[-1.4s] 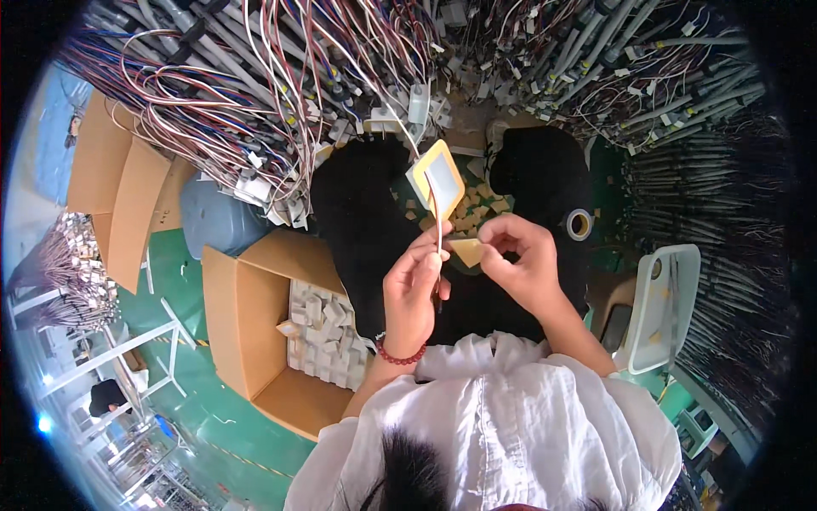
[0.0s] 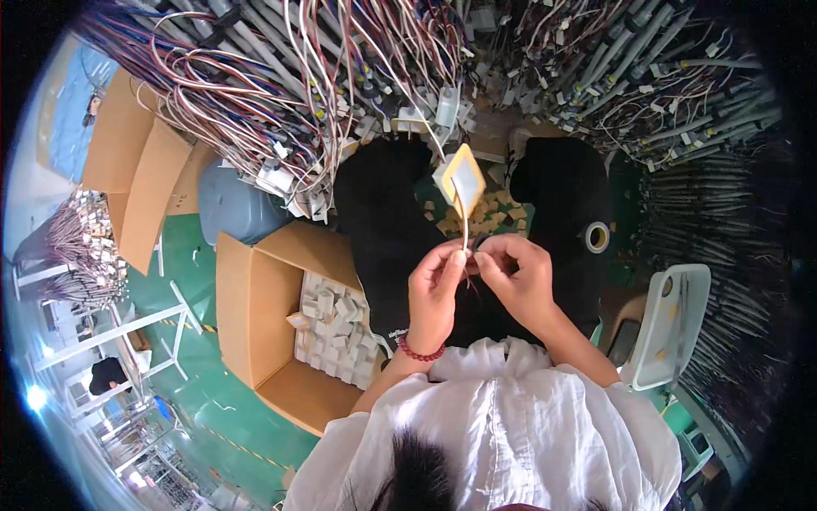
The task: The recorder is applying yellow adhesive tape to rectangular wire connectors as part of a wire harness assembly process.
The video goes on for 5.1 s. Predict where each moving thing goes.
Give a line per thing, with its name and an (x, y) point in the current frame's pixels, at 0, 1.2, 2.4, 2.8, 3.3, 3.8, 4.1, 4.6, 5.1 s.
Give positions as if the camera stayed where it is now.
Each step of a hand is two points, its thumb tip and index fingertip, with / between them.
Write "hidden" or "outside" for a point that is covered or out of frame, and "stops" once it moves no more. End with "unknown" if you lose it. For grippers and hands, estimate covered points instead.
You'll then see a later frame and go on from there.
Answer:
white plastic housing with yellow rim: (461, 180) (443, 174) (466, 188) (462, 187) (442, 204) (445, 252) (463, 292) (465, 307) (467, 309)
red, white and black wire lead: (465, 233) (438, 222) (467, 228) (470, 229) (451, 239) (429, 200) (478, 230) (488, 234) (530, 216)
gray adhesive foam pad: (472, 262) (527, 223) (466, 247) (470, 256) (466, 266) (467, 274) (468, 280) (468, 290) (459, 263)
left hand: (457, 256)/(468, 248) (435, 245)/(446, 241) (457, 264)/(468, 273) (468, 269)/(473, 264) (438, 229)/(400, 169) (454, 262)/(444, 224) (469, 297)/(447, 227) (473, 308)/(447, 233) (484, 302)/(471, 239)
right hand: (482, 258)/(487, 254) (540, 229)/(538, 228) (489, 240)/(461, 233) (478, 254)/(465, 243) (468, 262)/(457, 261) (489, 275)/(484, 256) (468, 287)/(460, 272) (474, 295)/(461, 282) (478, 281)/(475, 269)

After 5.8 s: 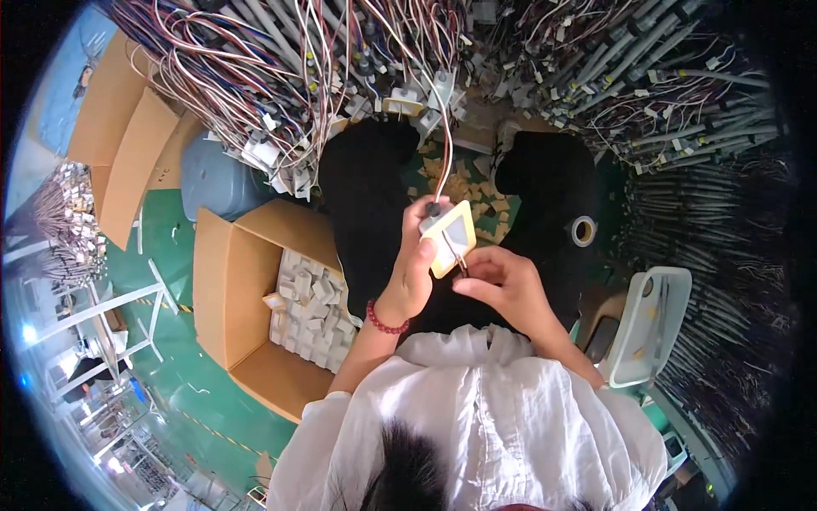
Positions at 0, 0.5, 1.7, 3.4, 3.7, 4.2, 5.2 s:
white plastic housing with yellow rim: (448, 236) (430, 232) (430, 231) (441, 297) (439, 297) (431, 304) (419, 263)
red, white and black wire lead: (446, 169) (418, 157) (426, 165) (487, 215) (493, 222) (492, 224) (479, 208)
gray adhesive foam pad: (434, 208) (409, 200) (422, 216) (455, 273) (453, 277) (451, 282) hidden
gray tape roll: (582, 231) (582, 231) (582, 231) (482, 276) (482, 288) (481, 282) (437, 223)
left hand: (425, 237)/(437, 202) (387, 225)/(411, 190) (394, 208)/(431, 198) (449, 298)/(433, 185) (445, 303)/(453, 200) (439, 299)/(440, 278) (416, 264)/(403, 270)
right hand: (464, 280)/(468, 266) (463, 256)/(446, 274) (449, 295)/(448, 269) (493, 310)/(460, 267) (498, 329)/(450, 284) (488, 314)/(465, 270) (489, 245)/(461, 266)

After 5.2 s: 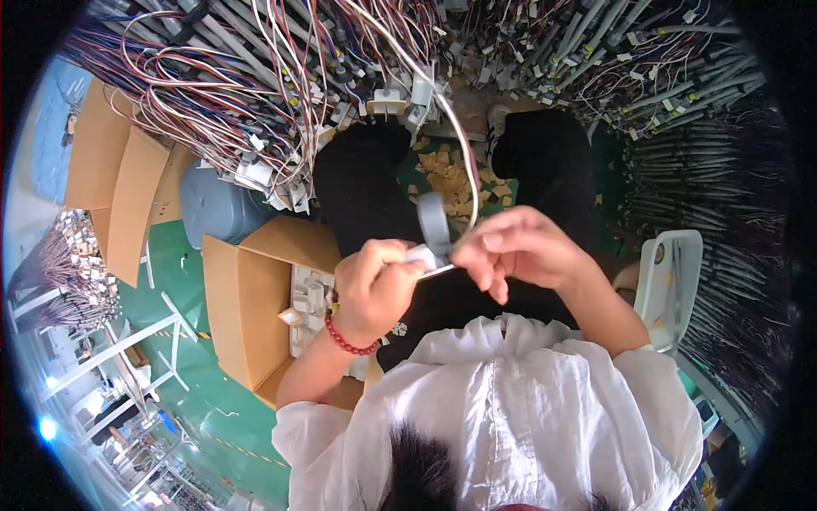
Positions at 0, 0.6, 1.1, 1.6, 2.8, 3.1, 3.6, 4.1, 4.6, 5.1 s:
white plastic housing with yellow rim: (423, 262) (422, 286) (437, 301) (430, 294) (440, 283) (398, 210) hidden hidden hidden hidden
red, white and black wire lead: (475, 198) (467, 207) (478, 222) (453, 219) (473, 195) (408, 137) hidden hidden hidden hidden
gray tape roll: (433, 220) (489, 282) (457, 257) (426, 244) hidden hidden (579, 204) (578, 209) stops
left hand: (420, 263)/(407, 271) (431, 271)/(397, 270) (429, 284)/(412, 290) (420, 283)/(403, 289) (427, 271)/(433, 263) (401, 202)/(395, 186) (345, 109)/(323, 100) (342, 112)/(325, 107) (337, 123)/(332, 128) (334, 241)/(335, 241)
right hand: (489, 234)/(464, 259) (493, 316)/(467, 273) (486, 251)/(472, 221) (501, 221)/(475, 272) (465, 261)/(462, 258) (573, 283)/(567, 284) (567, 206)/(569, 197) (567, 216)/(567, 201) (549, 210)/(550, 177) (370, 126)/(358, 143)

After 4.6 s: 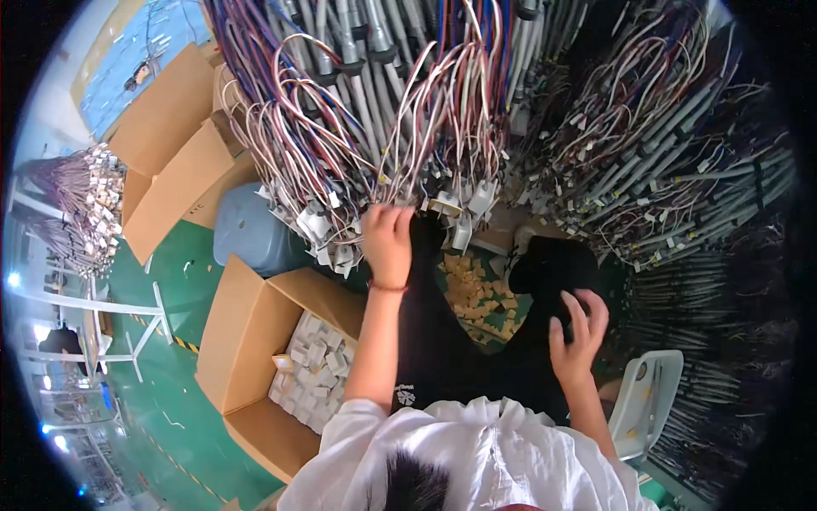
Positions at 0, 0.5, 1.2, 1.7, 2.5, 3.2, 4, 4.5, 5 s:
red, white and black wire lead: hidden (402, 276) (468, 313) (482, 284) (492, 316) (531, 355) (528, 358) (523, 322) (509, 314)
white plastic housing with yellow rim: hidden hidden hidden hidden (396, 369) (436, 372) (432, 374) (437, 364) (442, 358)
left hand: (409, 212)/(403, 214) (371, 310)/(371, 309) (412, 357)/(424, 367) (369, 350)/(361, 334) (429, 394)/(392, 349) (460, 382)/(435, 344) (454, 384)/(430, 350) (460, 390)/(430, 350) (446, 364)/(445, 346)
right hand: (559, 323)/(566, 298) (444, 226)/(429, 236) (421, 360)/(416, 352) (438, 320)/(436, 320) (426, 344)/(423, 333) (458, 370)/(457, 361) (449, 371)/(451, 365) (463, 355)/(464, 351) (469, 353)/(471, 347)

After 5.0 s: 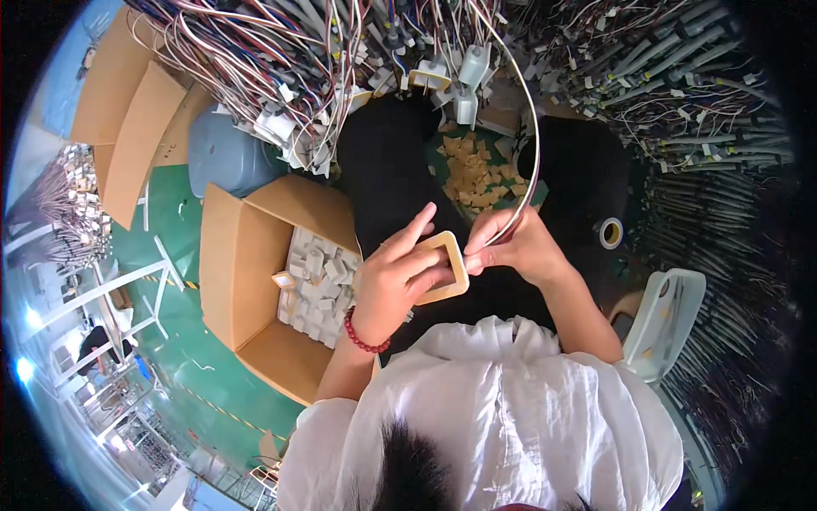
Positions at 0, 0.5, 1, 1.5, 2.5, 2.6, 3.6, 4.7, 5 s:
red, white and black wire lead: (521, 211) (499, 201) (486, 183) (466, 210) (486, 222) (489, 222) (502, 224) (426, 253) (432, 257)
white plastic housing with yellow rim: (438, 267) (449, 253) (440, 234) (465, 136) (467, 149) (472, 149) (519, 155) (447, 170) (451, 171)
left hand: (444, 274)/(440, 252) (445, 255)/(440, 247) (437, 248)/(434, 242) (451, 252)/(461, 260) (469, 272)/(479, 269) (470, 274)/(479, 270) (410, 232)/(486, 212) (402, 300)/(422, 248) (406, 307)/(431, 253)
right hand: (470, 262)/(473, 254) (460, 277)/(448, 203) (464, 238)/(450, 200) (515, 213)/(516, 203) (483, 247)/(474, 241) (485, 247)/(476, 241) (475, 250)/(471, 238) (452, 241)/(435, 234) (459, 246)/(445, 241)

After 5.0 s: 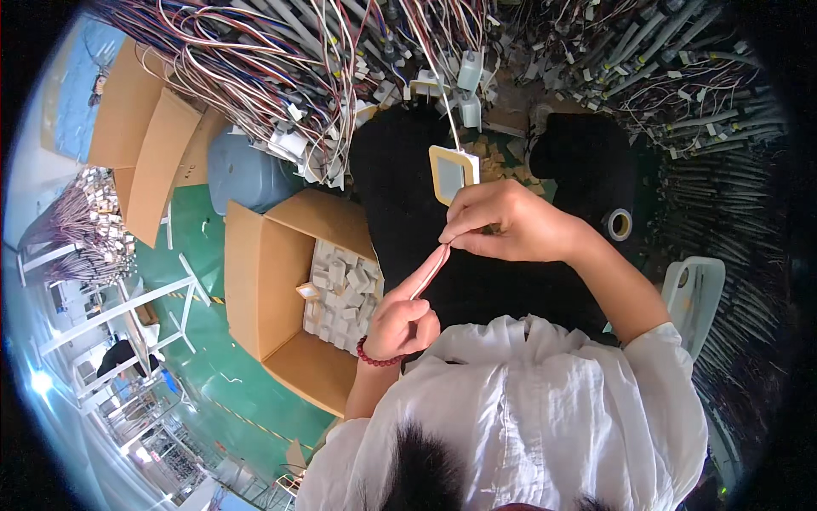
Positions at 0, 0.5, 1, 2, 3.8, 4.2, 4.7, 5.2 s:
red, white and black wire lead: (440, 258) (459, 118) (496, 185) (471, 185) (481, 197) (491, 200) (504, 199) (491, 203)
white plastic housing with yellow rim: (453, 175) (474, 173) (502, 166) (492, 145) (488, 148) (496, 152) (507, 153) (489, 157)
gray foam pad with yellow backing: hidden hidden hidden hidden hidden hidden (644, 231) (499, 229)
left hand: (418, 308)/(441, 255) (435, 250)/(432, 239) (467, 232)/(464, 239) (461, 212)/(473, 207) (472, 223)/(484, 225) (482, 223)/(494, 227) (492, 223)/(506, 229) (471, 224)/(487, 220)
right hand: (465, 246)/(451, 242) (473, 253)/(484, 247) (495, 256)/(503, 244) (661, 303)/(665, 299) (676, 297)/(677, 295) (683, 303)/(686, 297) (655, 250)/(661, 233) (519, 237)/(512, 226)

